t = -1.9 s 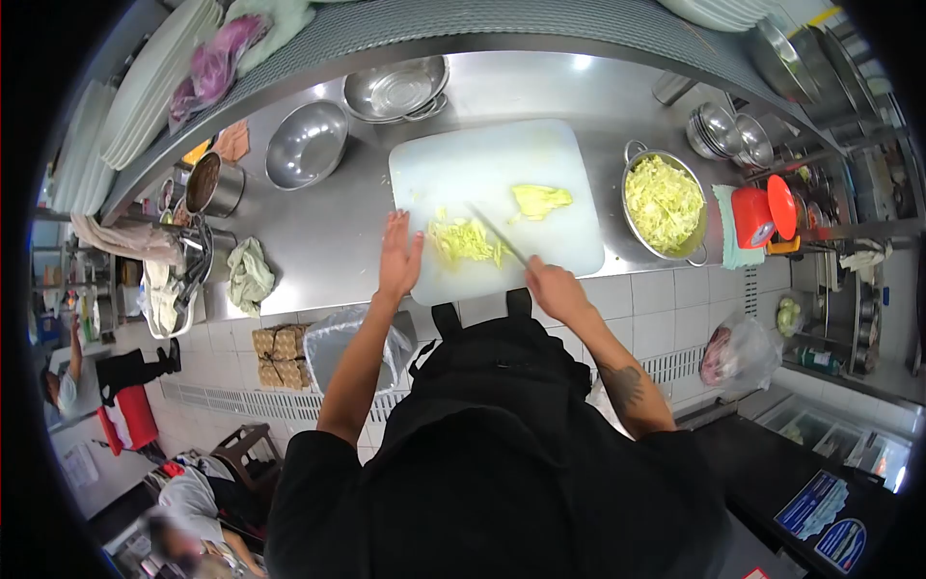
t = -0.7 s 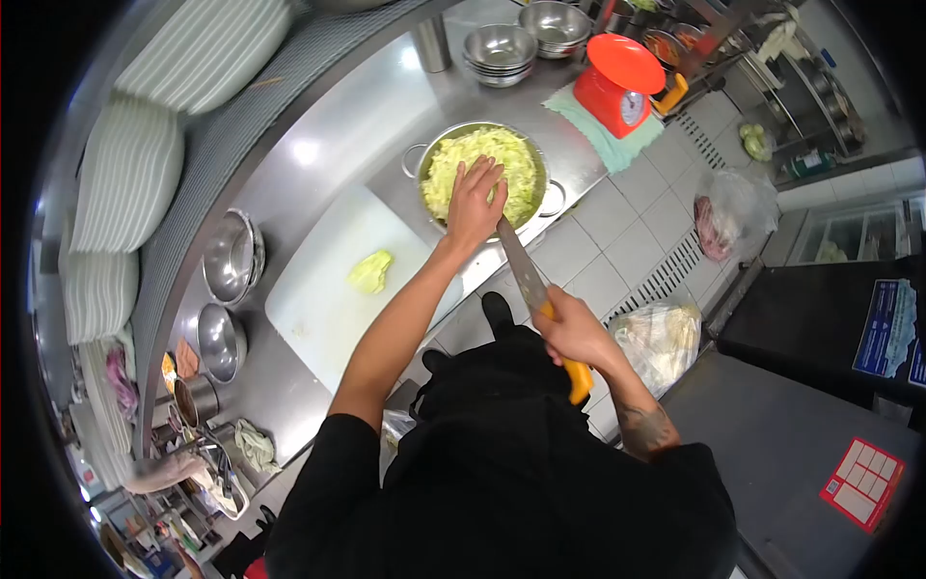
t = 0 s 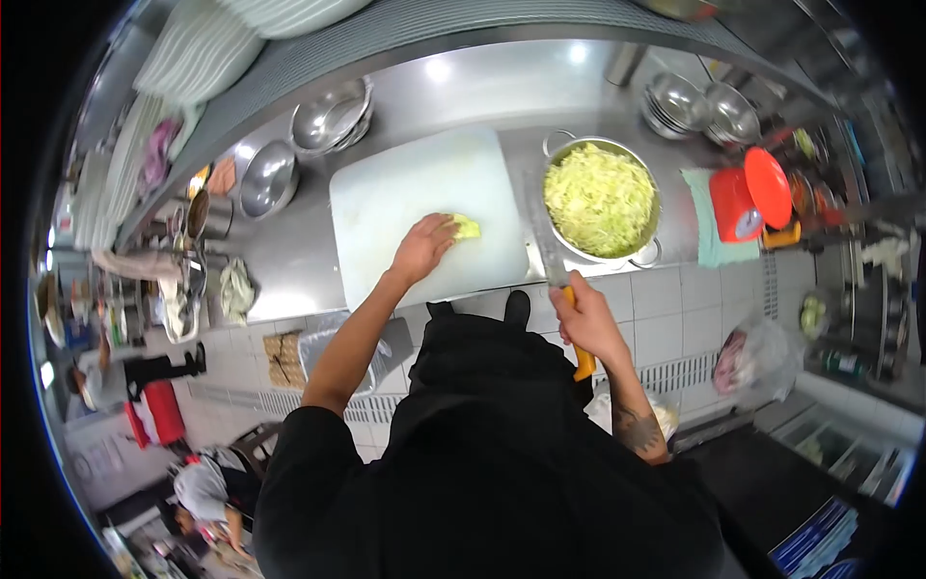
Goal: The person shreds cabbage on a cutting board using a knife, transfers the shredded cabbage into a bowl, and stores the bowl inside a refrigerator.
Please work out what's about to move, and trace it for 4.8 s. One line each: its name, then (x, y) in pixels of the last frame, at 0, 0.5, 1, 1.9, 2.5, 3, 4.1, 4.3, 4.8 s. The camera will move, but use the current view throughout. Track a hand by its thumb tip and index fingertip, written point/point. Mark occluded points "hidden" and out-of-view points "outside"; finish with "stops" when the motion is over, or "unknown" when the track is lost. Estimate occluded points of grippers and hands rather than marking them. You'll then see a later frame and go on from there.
knife with orange handle: (557, 275) (498, 252) (492, 256) (477, 253) (468, 246) (464, 255) (454, 255) (451, 257) (447, 261)
cabbage leaf piece: (462, 227) (449, 238) (448, 238) (449, 238) (447, 236) (450, 238) (442, 237) stops
left hand: (452, 240)/(456, 223) (447, 250)/(459, 239) (448, 250)/(452, 242) (445, 255)/(448, 246) (425, 254)/(433, 244) (427, 256)/(436, 245) (416, 259)/(427, 246) stops
right hand: (552, 290)/(561, 294) (511, 282)/(509, 269) (499, 281)/(501, 274) (477, 277)/(482, 269) (474, 273)/(474, 264) (467, 273)/(469, 265) (459, 278)/(461, 270) (454, 277)/(456, 270) (450, 281)/(452, 273)

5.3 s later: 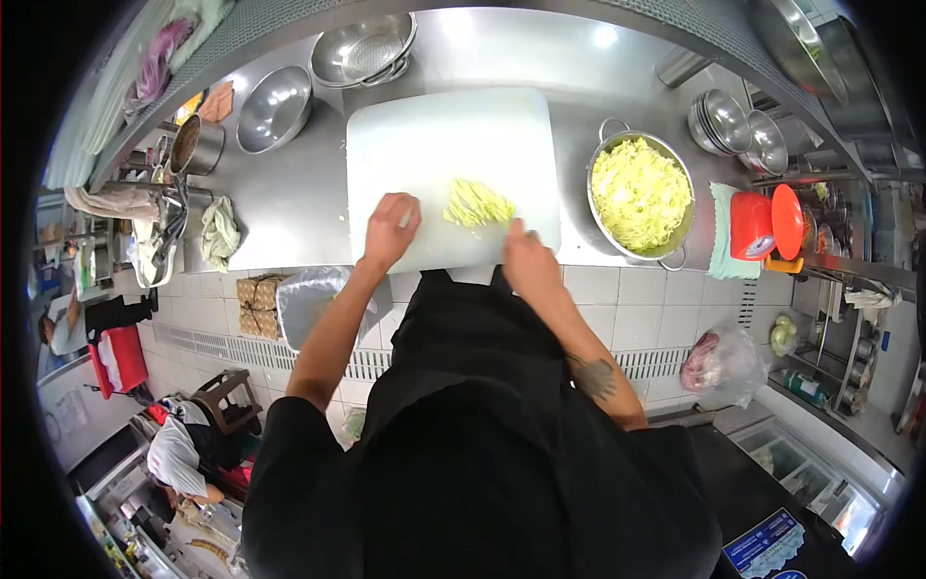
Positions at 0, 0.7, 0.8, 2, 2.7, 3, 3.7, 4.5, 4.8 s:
knife with orange handle: (514, 216) (513, 234) (509, 238) (492, 257) (455, 201) stops
cabbage leaf piece: (476, 204) (443, 217) (446, 218) hidden hidden hidden hidden hidden hidden
two-handled metal bowl of shredded cabbage: (641, 195) (641, 195) (641, 195) (641, 195) (643, 195) (630, 181) (318, 293) (323, 499) (371, 532)
left hand: (414, 205)/(415, 199) (427, 203)/(414, 182) (437, 201)/(421, 179) (708, 132)/(734, 134) (286, 374)/(286, 374) (445, 480)/(452, 482) outside outside outside
right hand: (512, 242)/(518, 232) (516, 251)/(520, 232) (510, 255)/(514, 233) (496, 294)/(506, 264) (686, 225)/(678, 222) (671, 193)/(667, 189) (405, 341)/(405, 331) (301, 496)/(302, 490) (342, 523)/(347, 523)

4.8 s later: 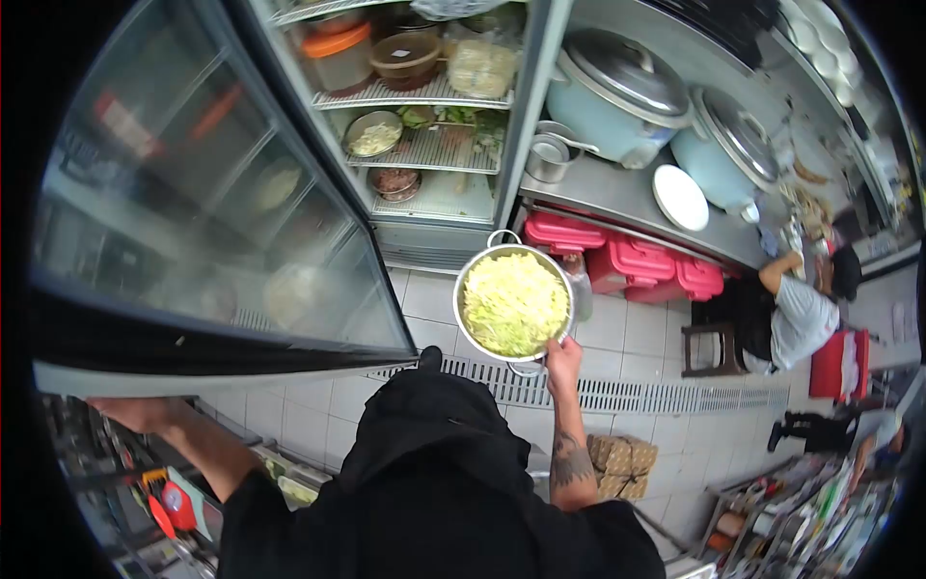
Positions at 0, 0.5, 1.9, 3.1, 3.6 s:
two-handled metal bowl of shredded cabbage: (514, 303) (424, 187) hidden hidden hidden
glass refrigerator door: (217, 217) (190, 217) (156, 204) (309, 338) (281, 241)
left hand: (117, 362)/(85, 359) (99, 395)/(93, 388) (91, 361)/(90, 362) (167, 485)/(178, 491) (136, 428)/(142, 435)
right hand: (548, 335)/(542, 330) (459, 219)/(457, 217) (439, 187)/(433, 189) (344, 340)/(355, 314) (267, 281)/(271, 277)

